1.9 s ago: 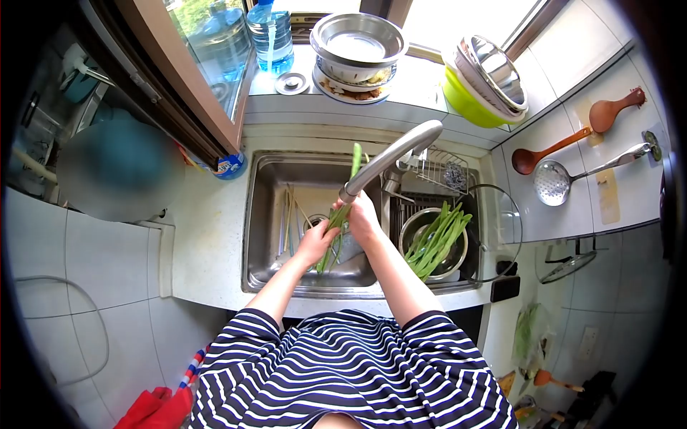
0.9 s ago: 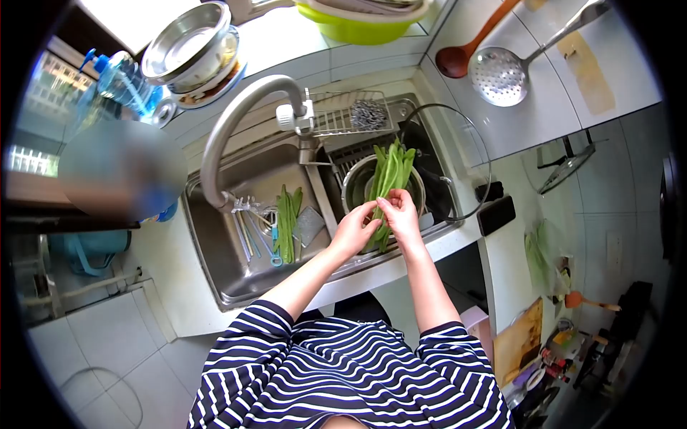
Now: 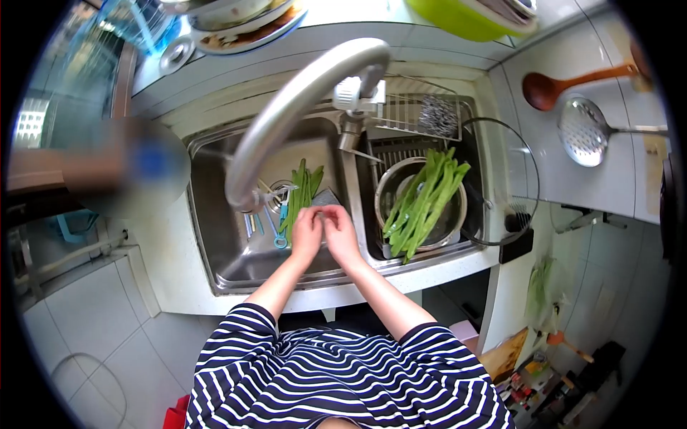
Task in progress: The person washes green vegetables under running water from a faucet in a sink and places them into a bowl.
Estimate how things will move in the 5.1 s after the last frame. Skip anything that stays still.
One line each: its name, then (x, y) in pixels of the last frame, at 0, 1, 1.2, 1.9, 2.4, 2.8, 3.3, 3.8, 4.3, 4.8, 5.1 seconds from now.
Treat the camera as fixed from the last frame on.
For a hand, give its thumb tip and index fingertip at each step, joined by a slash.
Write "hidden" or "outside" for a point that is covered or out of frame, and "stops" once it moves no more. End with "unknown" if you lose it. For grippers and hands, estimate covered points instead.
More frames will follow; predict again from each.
second bunch of flat green beans: hidden (298, 199) (300, 200) (269, 205) (263, 222) (266, 241) (264, 238) (263, 233) (265, 215) (276, 200) (269, 193)
left hand: (319, 217)/(319, 210) (298, 223)/(295, 217) (302, 224)/(299, 219) (272, 232)/(275, 226) (262, 251)/(265, 246) (269, 251)/(276, 247) (263, 255)/(270, 253) (258, 245)/(267, 247) (259, 227)/(266, 226) (281, 193)/(286, 195) (271, 213)/(276, 215)
right hand: (328, 219)/(326, 210) (304, 224)/(303, 222) (311, 223)/(310, 224) (259, 178)/(258, 185) (258, 170)/(258, 187) (253, 186)/(252, 178) (262, 177)/(256, 189) (266, 182)/(263, 187) (262, 177)/(267, 171) (281, 168)/(278, 166) (279, 148)/(278, 145)

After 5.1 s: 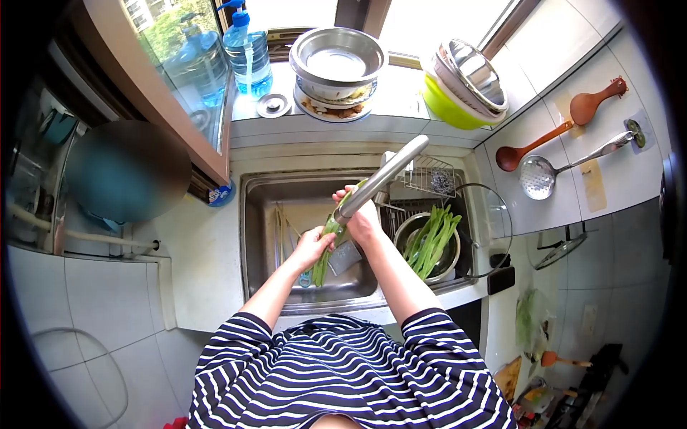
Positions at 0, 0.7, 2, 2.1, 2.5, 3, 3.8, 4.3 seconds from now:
second bunch of flat green beans: (336, 220) (343, 201) (333, 217) (331, 224) (333, 231) (328, 237) (326, 238) (328, 231)
left hand: (335, 235)/(336, 238) (337, 223)/(342, 230) (320, 250)/(324, 250) (313, 234)/(323, 237) (337, 219)/(339, 222) (335, 240)/(334, 230) (336, 243)/(331, 251) (333, 226)/(332, 244)
right hand: (350, 189)/(347, 188) (331, 203)/(331, 200) (327, 217)/(323, 232) (328, 227)/(325, 240) (332, 247)/(330, 258) (336, 209)/(332, 208) (333, 214)/(329, 215) (340, 204)/(329, 206)

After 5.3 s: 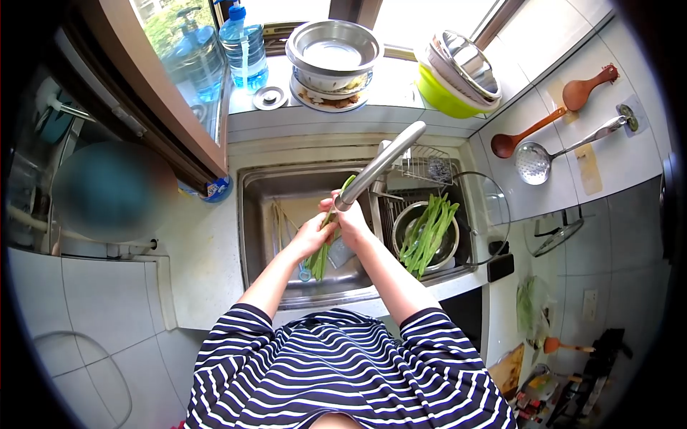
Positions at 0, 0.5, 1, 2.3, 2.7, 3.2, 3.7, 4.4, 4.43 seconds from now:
second bunch of flat green beans: (332, 214) (337, 206) (342, 206) (353, 202) (330, 203) (328, 217) (330, 223) (324, 230) (324, 229)
left hand: (335, 224)/(335, 228) (337, 208)/(336, 223) (334, 213)/(330, 210) (337, 225)/(339, 228) (328, 225)/(330, 231) (311, 212)/(319, 222) (339, 203)/(342, 202) (332, 222)/(325, 213) (333, 222)/(326, 214)
right hand: (333, 195)/(333, 193) (337, 195)/(333, 194) (337, 197)/(341, 195) (352, 189)/(354, 183) (330, 202)/(325, 205) (326, 221)/(323, 225) (335, 243)/(335, 228) (329, 195)/(326, 201) (330, 193)/(327, 201)

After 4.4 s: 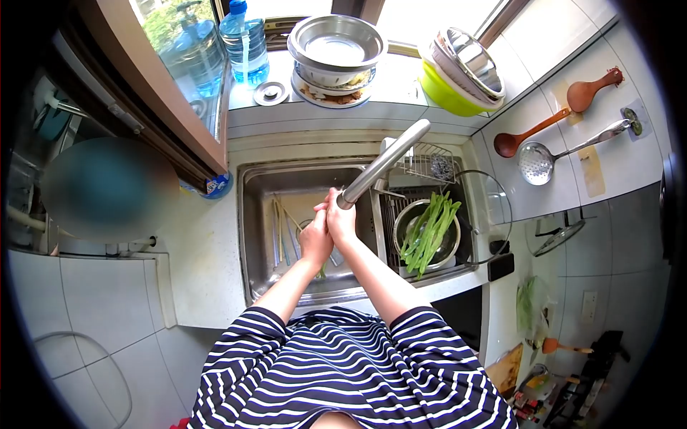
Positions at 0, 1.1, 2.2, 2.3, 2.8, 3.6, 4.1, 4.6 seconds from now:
second bunch of flat green beans: (325, 227) (329, 208) (350, 190) (346, 191) (333, 204) (317, 232) (357, 244) (445, 233)
left hand: (334, 220)/(328, 211) (329, 207)/(330, 221) (342, 217)/(343, 219) (337, 222)/(344, 221) (325, 240)/(319, 231) (295, 259)/(295, 252) (336, 269)/(331, 261) (428, 259)/(428, 241)
right hand: (332, 191)/(328, 198) (334, 187)/(329, 187) (353, 178)/(349, 179) (351, 179)/(347, 180) (331, 182)/(329, 199) (335, 193)/(324, 204) (377, 219)/(370, 231) (459, 211)/(460, 215)

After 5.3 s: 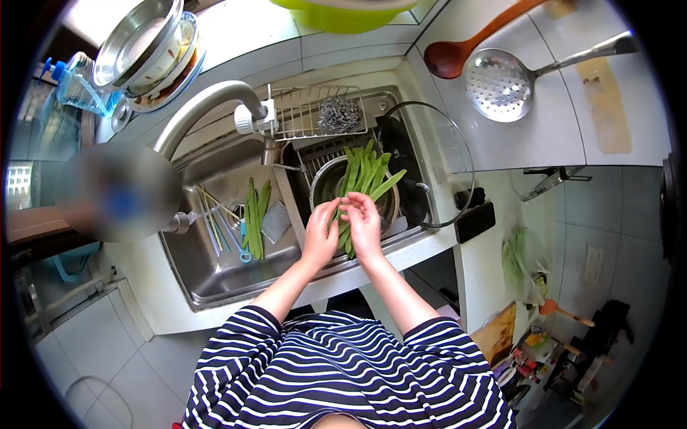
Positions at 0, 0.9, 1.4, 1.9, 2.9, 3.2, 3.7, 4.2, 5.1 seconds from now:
third bunch of flat green beans: (255, 214) (247, 213) (241, 219) (210, 226) (188, 246) (187, 248) (186, 238) (181, 244) (193, 226)
left hand: (335, 222)/(337, 201) (255, 236)/(251, 230) (254, 237)/(250, 234) (227, 243)/(228, 240) (211, 252)/(212, 250) (205, 254)/(209, 256) (205, 235)/(215, 240) (196, 247)/(205, 256) (208, 203)/(219, 215)
right hand: (350, 207)/(349, 195) (254, 235)/(253, 227) (252, 240)/(250, 237) (221, 228)/(236, 215) (188, 195)/(189, 201) (193, 200)/(192, 203) (191, 201)/(193, 198) (193, 194)/(194, 197) (201, 190)/(200, 187)

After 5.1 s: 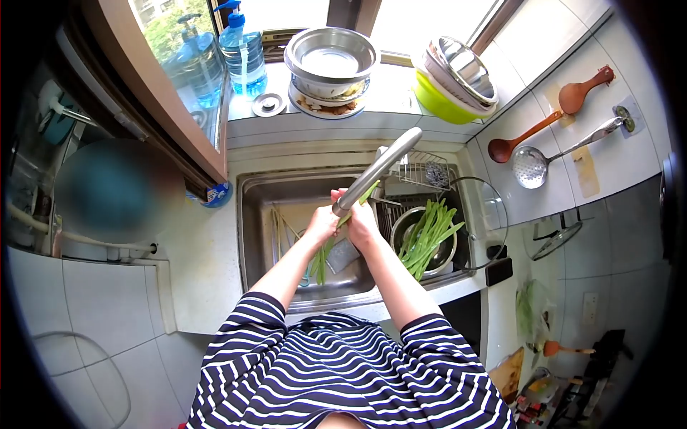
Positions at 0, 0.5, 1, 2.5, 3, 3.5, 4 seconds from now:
third bunch of flat green beans: (346, 214) (333, 220) (334, 201) (338, 198) (338, 193) (340, 197) (347, 194)
left hand: (346, 206)/(343, 221) (331, 226)/(333, 235) (328, 224)/(333, 234) (331, 223)/(331, 233) (330, 224)/(333, 226) (336, 233)/(335, 240) (334, 214)/(343, 226)
right hand: (350, 192)/(342, 192) (337, 198)/(335, 196) (327, 194)/(324, 195) (328, 203)/(326, 203) (331, 203)/(326, 197) (330, 197)/(328, 209) (336, 205)/(329, 204)

